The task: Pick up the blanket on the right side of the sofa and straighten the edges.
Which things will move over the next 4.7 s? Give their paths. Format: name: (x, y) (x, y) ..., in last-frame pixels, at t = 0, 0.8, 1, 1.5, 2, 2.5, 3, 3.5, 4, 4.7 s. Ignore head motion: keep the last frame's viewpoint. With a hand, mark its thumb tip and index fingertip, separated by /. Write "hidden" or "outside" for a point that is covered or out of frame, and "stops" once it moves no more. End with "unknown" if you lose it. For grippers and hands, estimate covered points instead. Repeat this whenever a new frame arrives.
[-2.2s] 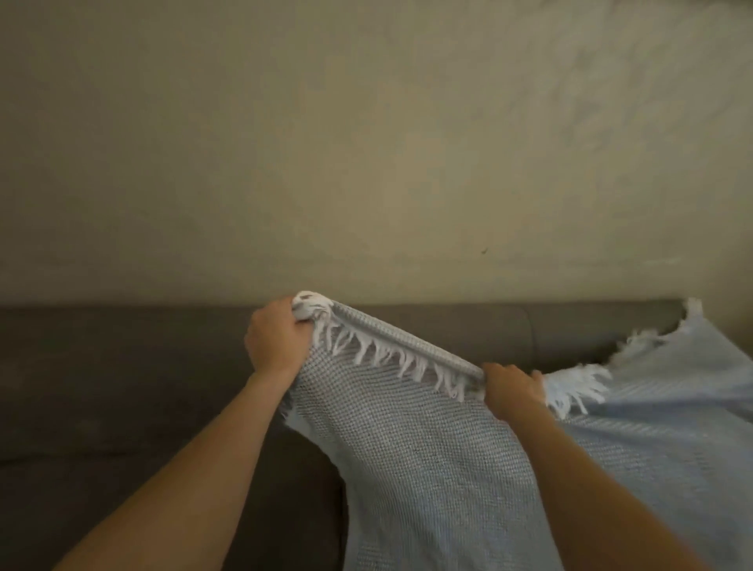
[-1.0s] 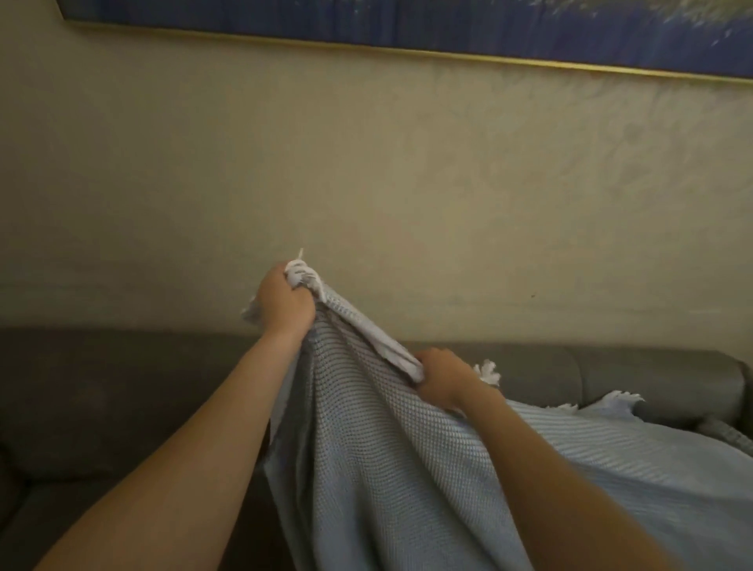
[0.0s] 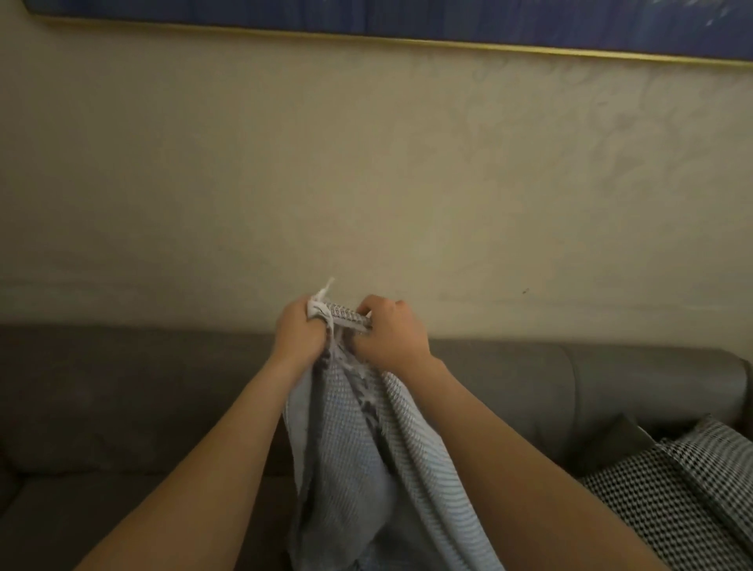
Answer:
blue-grey fringed blanket: (371, 465) (377, 473) (390, 473) (383, 478) (363, 472) (377, 478) (375, 473) (369, 463) (384, 479) (380, 552)
left hand: (318, 312)/(333, 310) (308, 341)/(322, 326) (303, 335)/(314, 329) (338, 342)/(348, 348) (252, 317)/(269, 308) (359, 374)/(356, 349) (323, 339)/(327, 349) (280, 319)/(281, 319) (292, 376)/(298, 371) (371, 406)/(382, 395)
right hand: (361, 333)/(359, 328) (401, 346)/(409, 361) (407, 322)/(416, 339) (380, 346)/(392, 353) (399, 411)/(424, 424) (376, 343)/(396, 363) (393, 375)/(397, 381) (386, 363)/(391, 375) (401, 319)/(394, 319) (369, 446)/(389, 450)

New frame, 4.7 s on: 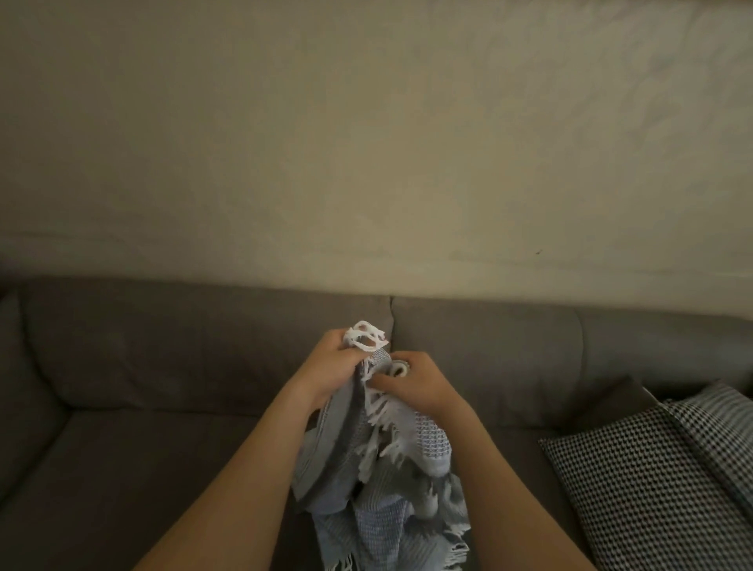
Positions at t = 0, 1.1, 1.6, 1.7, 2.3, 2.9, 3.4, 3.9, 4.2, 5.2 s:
blue-grey fringed blanket: (379, 471) (379, 473) (383, 479) (383, 477) (378, 463) (381, 461) (381, 451) (378, 469) (378, 465) (374, 459)
left hand: (375, 347)/(385, 338) (383, 358)/(380, 352) (335, 351)/(342, 357) (349, 363)/(357, 363) (332, 376)/(347, 356) (379, 342)/(394, 363) (378, 330)/(378, 335) (391, 380)/(381, 371) (370, 342)/(372, 335) (346, 349)/(360, 359)
right hand: (372, 383)/(391, 388) (403, 347)/(412, 370) (417, 369)/(426, 365) (419, 370)/(425, 365) (421, 354)/(412, 338) (408, 363)/(400, 334) (414, 358)/(422, 331) (379, 368)/(366, 354) (393, 347)/(395, 356) (375, 366)/(397, 377)

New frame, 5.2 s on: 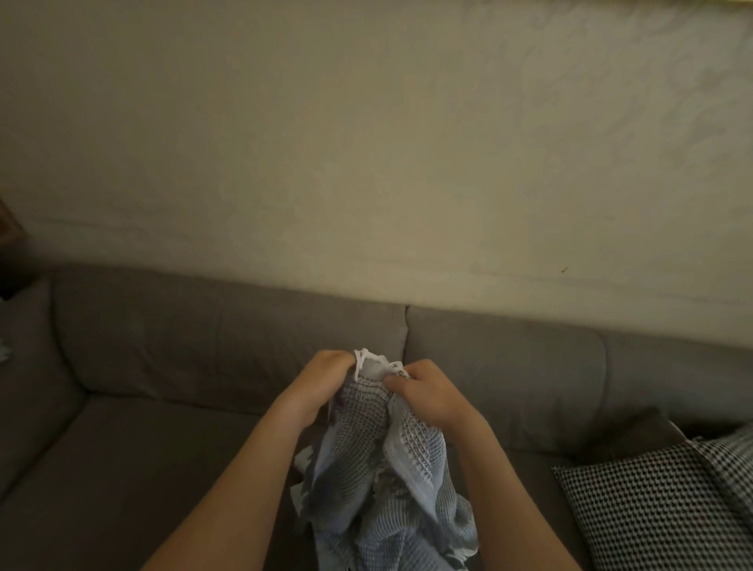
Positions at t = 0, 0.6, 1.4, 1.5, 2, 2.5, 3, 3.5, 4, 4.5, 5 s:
blue-grey fringed blanket: (379, 477) (382, 481) (377, 475) (376, 475) (373, 479) (373, 458) (372, 433) (372, 430) (364, 447) (368, 459) (363, 468)
left hand: (358, 359)/(372, 370) (324, 342)/(331, 363) (371, 361)/(395, 357) (373, 357)/(398, 355) (372, 359)/(384, 357) (349, 311)/(357, 322) (310, 292)/(323, 290) (321, 271)/(330, 286) (327, 278)/(340, 274) (338, 278)/(344, 266) (319, 278)/(318, 261)
right hand: (386, 379)/(408, 392) (404, 359)/(398, 364) (401, 335)/(397, 334) (404, 336)/(399, 332) (390, 333)/(392, 327) (384, 368)/(410, 371) (442, 356)/(444, 359) (400, 380)/(399, 360) (373, 385)/(374, 378) (359, 378)/(365, 370) (369, 375)/(373, 390)

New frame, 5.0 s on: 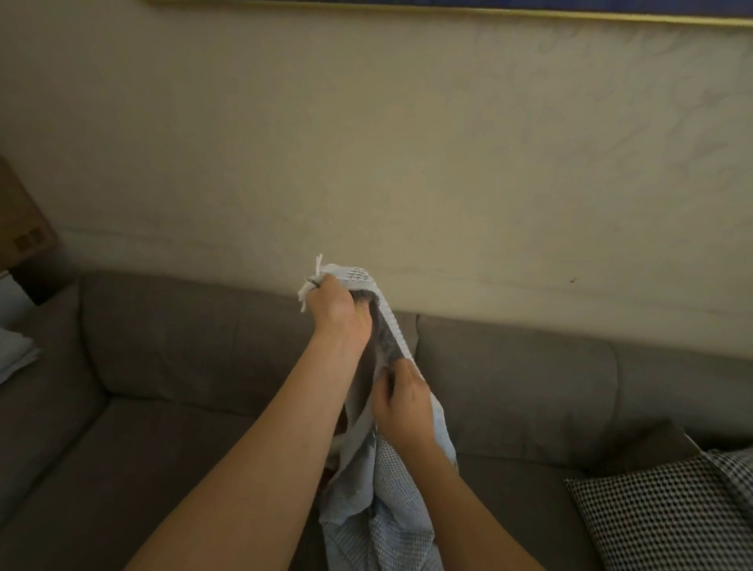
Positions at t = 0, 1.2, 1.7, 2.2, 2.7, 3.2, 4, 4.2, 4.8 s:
blue-grey fringed blanket: (379, 459) (384, 456) (386, 463) (390, 461) (391, 449) (387, 378) (348, 367) (345, 373) (353, 382)
left hand: (340, 280)/(339, 265) (334, 343)/(346, 339) (384, 364)/(385, 358) (391, 357)/(397, 347) (380, 314)/(361, 331) (327, 198)/(329, 217) (327, 164)/(324, 188) (333, 172)/(330, 196) (327, 193)/(323, 209)
right hand: (385, 373)/(389, 386) (408, 346)/(406, 352) (382, 357)/(377, 354) (389, 343)/(392, 347) (388, 356)/(394, 348) (437, 309)/(430, 299) (344, 314)/(348, 312) (349, 318)/(359, 320) (357, 335)/(379, 356)

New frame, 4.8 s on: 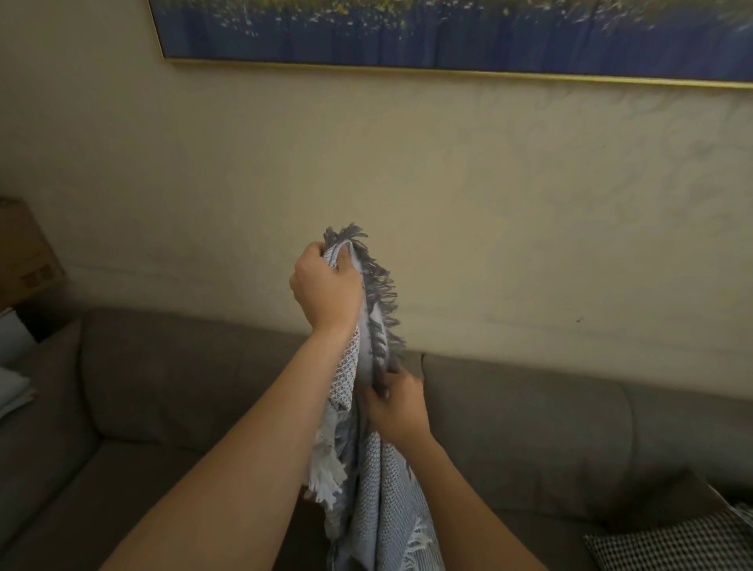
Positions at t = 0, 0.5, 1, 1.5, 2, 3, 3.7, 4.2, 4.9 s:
blue-grey fringed blanket: (362, 436) (371, 451) (382, 437) (398, 451) (393, 474) (364, 446) (364, 418) (376, 427) (359, 445)
left hand: (339, 242)/(334, 257) (327, 273)/(325, 283) (327, 291)/(324, 283) (333, 358)/(343, 345) (379, 365)/(378, 379) (336, 270)/(339, 284) (289, 230)/(296, 240) (326, 251)/(325, 267) (356, 277)/(357, 294)
right hand: (366, 383)/(389, 406) (389, 417)/(415, 423) (439, 381)/(430, 386) (471, 340)/(461, 328) (455, 344)/(442, 333) (368, 400)/(394, 413) (429, 418)/(432, 409) (409, 393)/(429, 397) (371, 367)/(383, 384)

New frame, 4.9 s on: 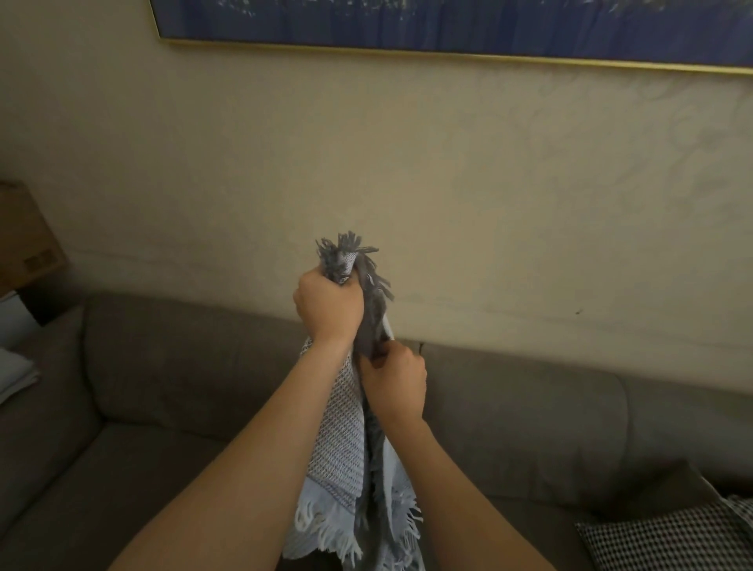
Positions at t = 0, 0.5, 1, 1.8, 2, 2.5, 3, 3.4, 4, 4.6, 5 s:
blue-grey fringed blanket: (351, 430) (352, 425) (340, 425) (362, 422) (361, 418) (359, 420) (357, 421) (359, 417) (353, 416) (358, 402) (379, 414)
left hand: (350, 264)/(351, 281) (351, 270)/(352, 286) (315, 265)/(322, 271) (305, 263)/(307, 259) (333, 257)/(337, 264) (357, 268)/(359, 277) (347, 268)/(345, 280) (342, 269)/(342, 283) (331, 257)/(335, 269) (308, 274)/(313, 279) (309, 280)/(310, 284)
right hand: (365, 353)/(376, 370) (392, 344)/(390, 351) (344, 432)/(377, 445) (396, 445)/(409, 439) (386, 481)/(393, 439) (377, 341)/(386, 324) (400, 333)/(403, 334) (407, 378)/(390, 366) (358, 413)/(380, 424) (439, 374)/(433, 376) (453, 365)/(447, 354)

